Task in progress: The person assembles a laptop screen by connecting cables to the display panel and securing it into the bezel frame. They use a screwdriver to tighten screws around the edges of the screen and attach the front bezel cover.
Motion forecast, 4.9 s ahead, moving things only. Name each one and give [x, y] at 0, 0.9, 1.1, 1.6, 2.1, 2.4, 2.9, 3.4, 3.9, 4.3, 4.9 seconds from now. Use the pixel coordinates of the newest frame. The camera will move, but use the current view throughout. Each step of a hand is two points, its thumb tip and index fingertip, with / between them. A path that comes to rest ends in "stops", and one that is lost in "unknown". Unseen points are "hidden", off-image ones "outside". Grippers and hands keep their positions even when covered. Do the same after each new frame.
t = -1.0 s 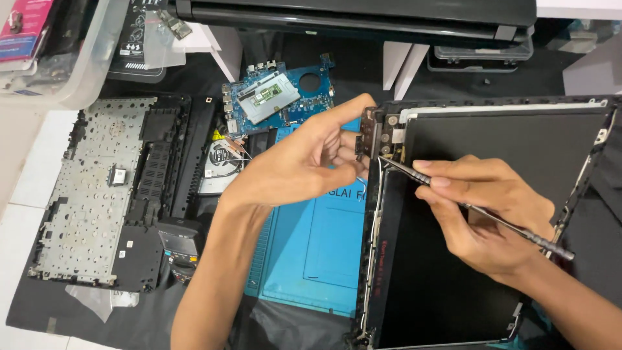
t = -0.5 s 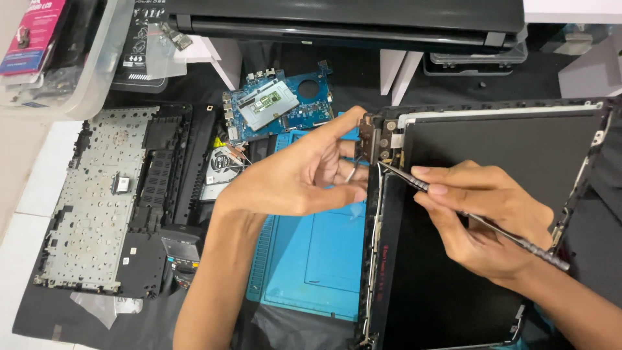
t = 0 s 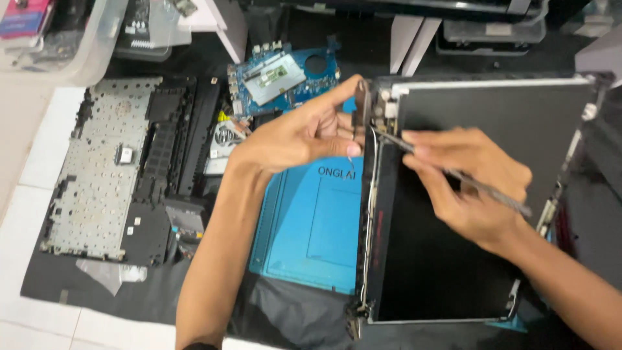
laptop screen assembly: [471, 199] [400, 195] [402, 195] [406, 198] stops
metal tweezers: [453, 172] [353, 144] [356, 147] [360, 144] [367, 141] [369, 141] [386, 154] [390, 154] [362, 160] [352, 165] [348, 172]
left hand: [357, 155]/[376, 81] [322, 146]/[325, 124] [322, 152]/[324, 128] [321, 155]/[308, 122] [312, 167]/[317, 162] [314, 168]/[318, 161] [318, 162]/[315, 157] [317, 168]/[319, 158] [317, 178]/[316, 159] [318, 179]/[315, 158] [317, 183]/[314, 160]
right hand: [409, 156]/[422, 149] [336, 146]/[345, 145] [340, 148]/[348, 145] [343, 147]/[348, 141] [346, 145]/[349, 137] [348, 147]/[351, 138] [365, 159]/[368, 152] [368, 161]/[374, 155] [362, 158]/[344, 145] [344, 173]/[328, 140] [339, 180]/[328, 142]

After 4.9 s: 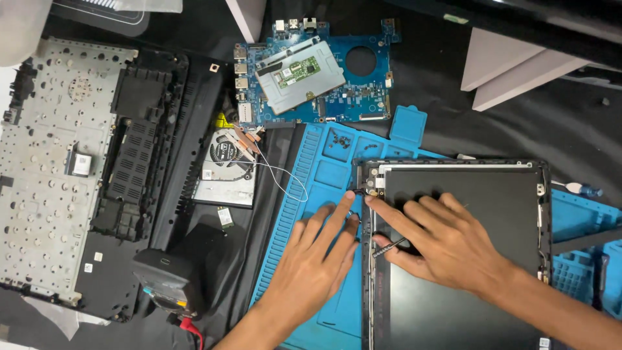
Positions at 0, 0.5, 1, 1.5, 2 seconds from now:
metal tweezers: [398, 242] [398, 238] [398, 238] [399, 221] [397, 215]
left hand: [354, 250]/[353, 220] [353, 250]/[355, 222] [335, 246]/[354, 225] [345, 275]/[366, 258] outside
right hand: [382, 246]/[375, 196] [383, 246]/[372, 195] [385, 243]/[372, 197] [387, 233]/[374, 195] [385, 225]/[378, 195]

